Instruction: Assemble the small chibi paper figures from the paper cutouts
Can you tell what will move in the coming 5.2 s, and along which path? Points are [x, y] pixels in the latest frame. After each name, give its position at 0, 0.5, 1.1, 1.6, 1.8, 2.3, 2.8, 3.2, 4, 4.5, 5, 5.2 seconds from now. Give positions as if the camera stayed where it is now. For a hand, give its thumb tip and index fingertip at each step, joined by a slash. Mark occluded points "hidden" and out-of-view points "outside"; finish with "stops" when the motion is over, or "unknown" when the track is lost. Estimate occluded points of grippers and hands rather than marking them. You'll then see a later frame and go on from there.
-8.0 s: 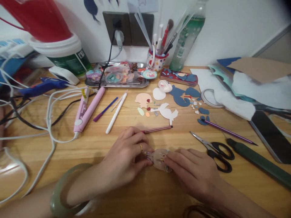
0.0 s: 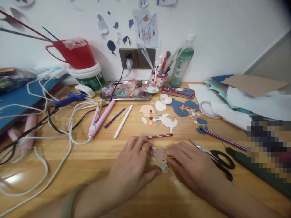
chibi paper figure with beige hair: [160, 159] [160, 155] [159, 154] [161, 153] [162, 155] [161, 159] stops
small yellow craft tool: [165, 153] [164, 156] [164, 153] [196, 138] [199, 136] [180, 157] [167, 151] hidden hidden hidden hidden hidden
left hand: [158, 168]/[154, 147] [156, 159]/[159, 145] [154, 157]/[158, 141] [154, 153]/[158, 141] [152, 149]/[159, 144] [163, 173]/[158, 144] [161, 173]/[162, 145] stops
right hand: [172, 157]/[167, 159] [173, 157]/[167, 156] [174, 155]/[168, 156] [195, 140]/[194, 140] [201, 137]/[199, 136] [182, 158]/[176, 156] [174, 157]/[167, 156] [172, 161]/[165, 158] [170, 165]/[163, 160] stops

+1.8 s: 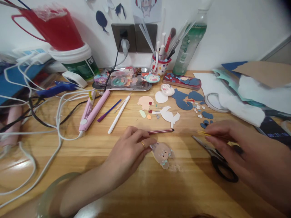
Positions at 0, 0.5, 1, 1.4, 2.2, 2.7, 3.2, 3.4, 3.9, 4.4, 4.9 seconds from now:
small yellow craft tool: [206, 134] [182, 158] [166, 150] hidden hidden hidden hidden hidden hidden [163, 149] [164, 149]
left hand: [150, 147]/[158, 141] [161, 174]/[157, 142] [159, 173]/[162, 142] [161, 174]/[162, 143] [160, 174]/[162, 143] [159, 174]/[161, 143] [160, 175]/[160, 143] [160, 174]/[161, 144] stops
right hand: [210, 137]/[205, 134] [183, 158]/[177, 156] [174, 156]/[167, 155] [172, 161]/[164, 157] [170, 165]/[162, 160] [171, 163]/[163, 159] [171, 162]/[163, 158] [170, 163]/[163, 160] [170, 161]/[163, 157] stops

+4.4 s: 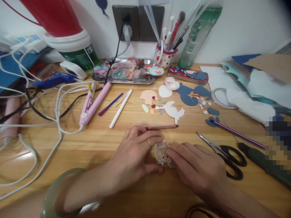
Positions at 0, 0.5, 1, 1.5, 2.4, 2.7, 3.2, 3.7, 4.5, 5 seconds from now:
right hand: [175, 156]/[168, 151] [174, 156]/[168, 151] [174, 156]/[167, 151] [175, 157]/[168, 151] [174, 165]/[167, 161] [175, 164]/[168, 161] [175, 163]/[168, 160] [174, 164]/[168, 161] [177, 162]/[170, 159] [177, 161]/[170, 156]

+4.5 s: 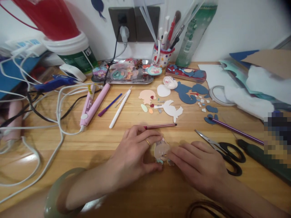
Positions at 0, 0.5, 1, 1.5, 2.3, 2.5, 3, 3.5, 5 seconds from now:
right hand: [176, 160]/[169, 157] [176, 159]/[169, 154] [175, 161]/[168, 158] [174, 162]/[167, 160] [177, 158]/[170, 157] [181, 150]/[175, 147] [178, 154]/[171, 151] [175, 155]/[170, 151] [178, 149]/[174, 146]

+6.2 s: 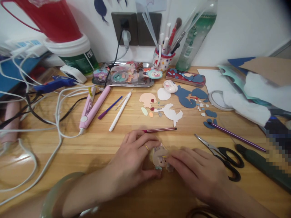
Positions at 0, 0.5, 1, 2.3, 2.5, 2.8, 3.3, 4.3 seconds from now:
right hand: [176, 165]/[168, 160] [175, 168]/[167, 164] [173, 165]/[166, 162] [178, 158]/[175, 158] [179, 160]/[175, 161] [179, 160]/[176, 163] [179, 161]/[176, 162] [180, 158]/[179, 158]

